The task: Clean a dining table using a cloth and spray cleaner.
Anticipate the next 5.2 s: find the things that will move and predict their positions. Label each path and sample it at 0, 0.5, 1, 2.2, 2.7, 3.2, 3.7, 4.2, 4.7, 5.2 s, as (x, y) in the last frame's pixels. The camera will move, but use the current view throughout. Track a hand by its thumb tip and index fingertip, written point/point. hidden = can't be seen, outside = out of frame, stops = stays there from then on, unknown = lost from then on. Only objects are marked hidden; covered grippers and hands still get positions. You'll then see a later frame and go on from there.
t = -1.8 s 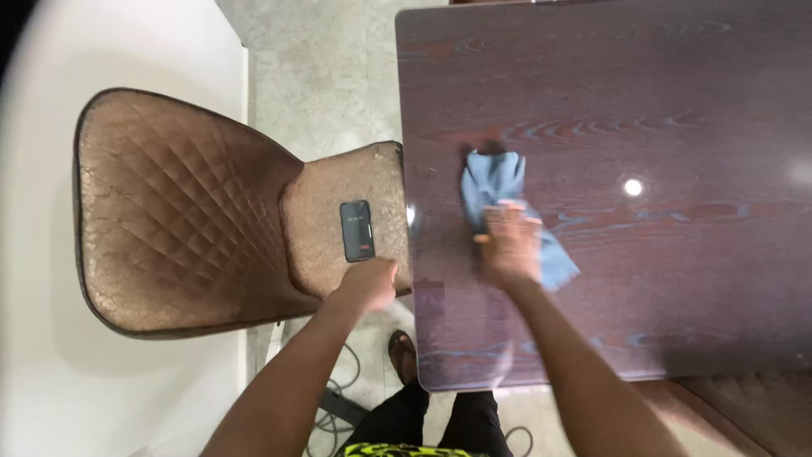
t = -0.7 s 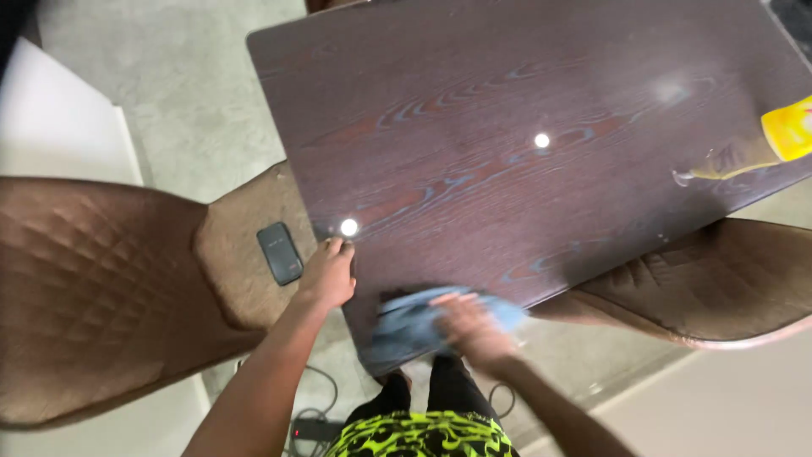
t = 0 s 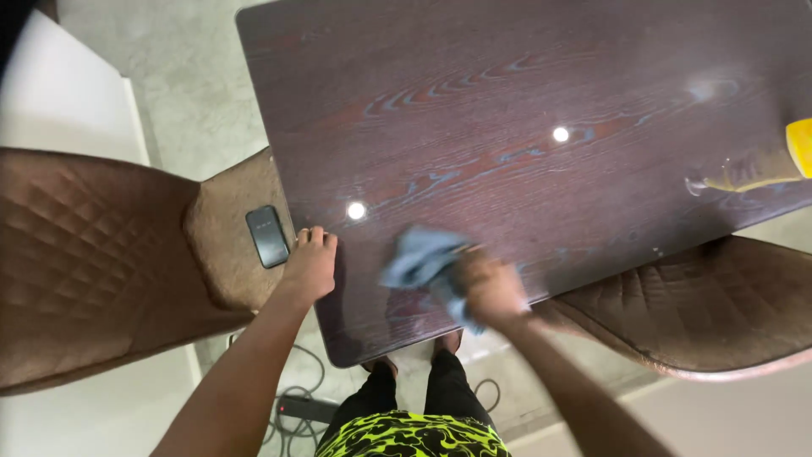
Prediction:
blue cleaning cloth: (438, 269) (410, 265) (578, 221) (536, 174) (506, 191) (486, 196) (484, 155) (482, 158) (448, 190) (455, 182)
left hand: (321, 273)/(330, 240) (331, 294)/(324, 237) (343, 300)/(325, 234) (357, 295)/(327, 232) (354, 291)/(326, 228) (338, 240)/(318, 194) (341, 236)/(320, 192) (330, 232)/(317, 193) (371, 201)/(357, 190) (445, 162)/(427, 149)
right hand: (474, 287)/(465, 272) (404, 296)/(396, 274) (571, 252)/(578, 222) (536, 190)/(541, 160) (524, 199)/(521, 192) (502, 193)/(493, 189) (481, 190)/(484, 170) (453, 195)/(455, 158) (477, 151)/(480, 139) (491, 169)/(492, 159)

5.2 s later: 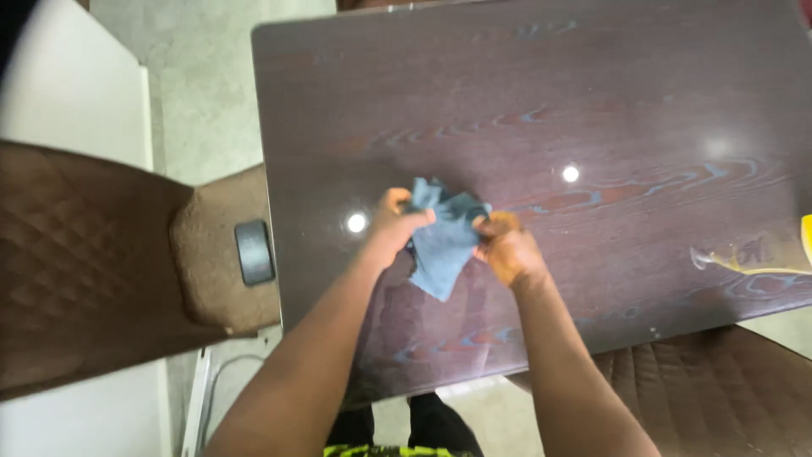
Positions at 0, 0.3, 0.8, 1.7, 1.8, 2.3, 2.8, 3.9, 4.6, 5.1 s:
blue cleaning cloth: (441, 235) (450, 177) (388, 194) (355, 167) (440, 126) (308, 120) (470, 39) (319, 151) (288, 49) (302, 215)
left hand: (431, 215)/(416, 198) (391, 186)/(382, 180) (338, 213)/(334, 209) (296, 173)/(267, 124) (294, 187)/(266, 124) (291, 187)/(274, 135) (299, 184)/(271, 128) (285, 151)/(274, 135) (203, 158)/(208, 153) (231, 132)/(234, 129)
right hand: (481, 226)/(484, 214) (517, 184)/(521, 164) (362, 213)/(390, 182) (345, 179)/(345, 148) (423, 134)/(428, 114) (286, 139)/(283, 106) (446, 33)/(465, 16) (302, 172)/(294, 141) (252, 63)/(257, 47) (266, 257)/(269, 233)

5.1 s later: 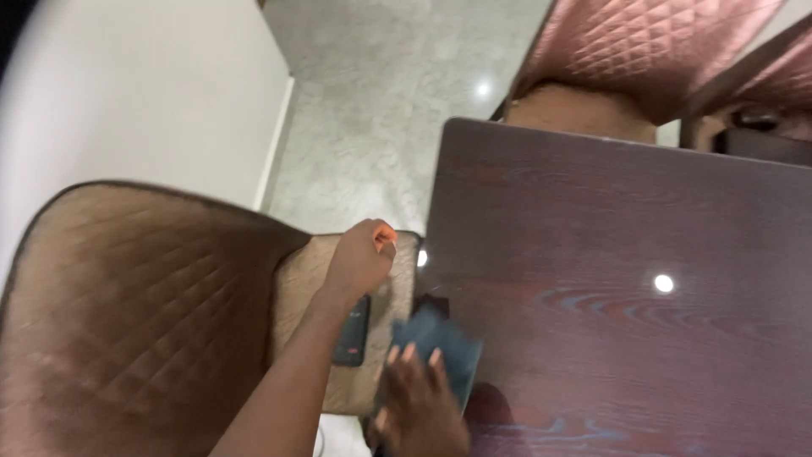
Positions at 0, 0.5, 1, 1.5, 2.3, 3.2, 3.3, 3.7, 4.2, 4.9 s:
blue cleaning cloth: (431, 362) (456, 199) (739, 249) (557, 221) outside outside outside outside outside outside
left hand: (389, 247)/(391, 241) (434, 231)/(432, 222) (461, 249)/(449, 171) (460, 253)/(450, 179) (457, 252)/(444, 188) outside/(435, 435) outside/(425, 435) outside/(425, 432) outside/(422, 441) outside/(424, 446)
right hand: (379, 412)/(386, 368) (426, 217)/(435, 181) (700, 233)/(724, 206) (524, 223)/(533, 187) outside outside outside outside outside outside

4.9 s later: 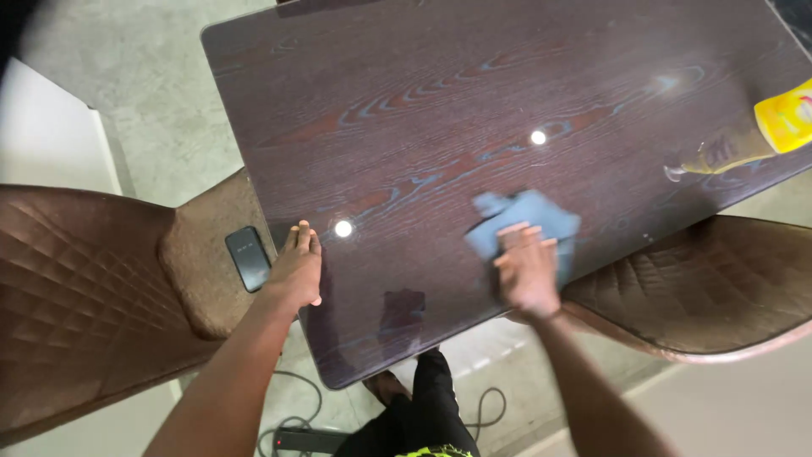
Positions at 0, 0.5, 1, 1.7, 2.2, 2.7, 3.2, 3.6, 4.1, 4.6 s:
blue cleaning cloth: (527, 237) (409, 268) (472, 218) (588, 119) (512, 209) (537, 208) (521, 231) (446, 272) (510, 256) (543, 240)
left hand: (313, 304)/(311, 231) (311, 302)/(311, 231) (308, 303)/(309, 233) (390, 276)/(348, 238) (415, 280)/(380, 236) (351, 296)/(332, 245) (340, 300)/(332, 245) (338, 297)/(327, 249) (486, 287)/(488, 232) (420, 243)/(406, 190)
right hand: (502, 263)/(505, 234) (395, 304)/(387, 272) (432, 237)/(455, 205) (563, 142)/(560, 115) (518, 225)/(495, 207) (519, 209)/(513, 184) (515, 227)/(517, 217) (447, 277)/(446, 261) (509, 256)/(513, 239) (545, 231)/(557, 214)

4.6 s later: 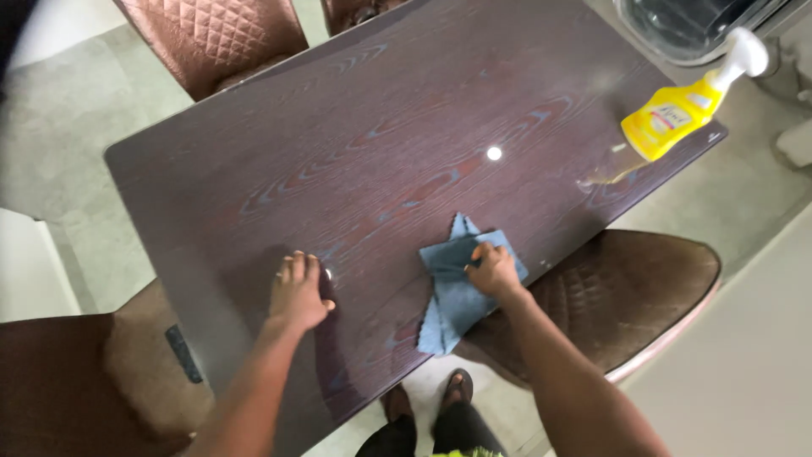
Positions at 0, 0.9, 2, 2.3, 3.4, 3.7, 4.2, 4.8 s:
blue cleaning cloth: (464, 279) (452, 272) (454, 211) (438, 203) (507, 178) (473, 178) (484, 153) (470, 165)
left hand: (335, 303)/(315, 254) (337, 261)/(325, 203) (334, 228)/(319, 172) (328, 229)/(313, 172) (329, 232)/(313, 175) (336, 231)/(323, 177) (325, 183)/(288, 142) (325, 185)/(287, 143)
right hand: (465, 271)/(475, 253) (442, 263)/(455, 247) (427, 197)/(445, 170) (414, 198)/(425, 167) (485, 172)/(494, 145) (457, 166)/(474, 145) (456, 139)/(475, 118) (452, 157)/(469, 133)

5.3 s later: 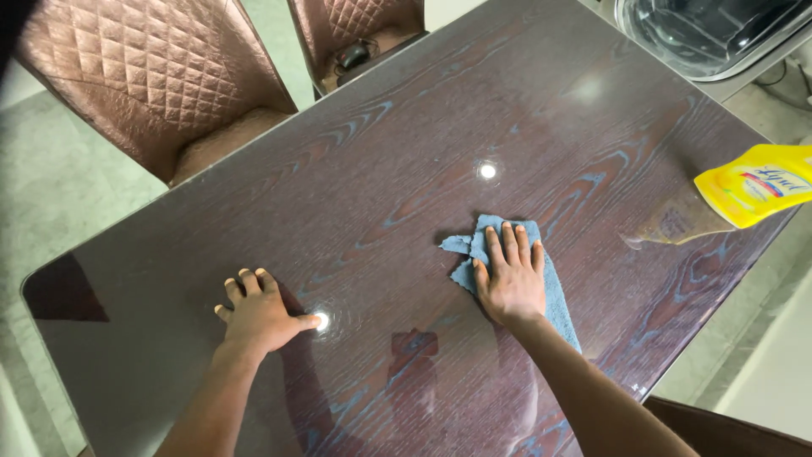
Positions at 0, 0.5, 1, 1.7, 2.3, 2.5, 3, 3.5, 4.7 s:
blue cleaning cloth: (510, 270) (511, 269) (509, 256) (490, 159) (477, 120) (453, 124) (479, 130) (519, 161) (654, 161)
yellow Lysol spray bottle: (760, 183) (760, 183) (760, 183) (760, 183) (760, 183) (760, 183) (760, 183) (760, 183) (622, 87)
left hand: (321, 323)/(260, 271) (320, 323)/(259, 271) (322, 327)/(261, 278) (315, 288)/(257, 273) (290, 220)/(238, 213) (286, 217)/(233, 209) (285, 215)/(233, 207) (408, 169)/(382, 148) (725, 45)/(651, 30)
right hand: (477, 264)/(494, 228) (477, 263)/(493, 228) (476, 256)/(495, 219) (456, 162)/(467, 128) (451, 128)/(443, 101) (426, 131)/(426, 101) (457, 135)/(458, 105) (522, 156)/(529, 118) (662, 87)/(678, 70)

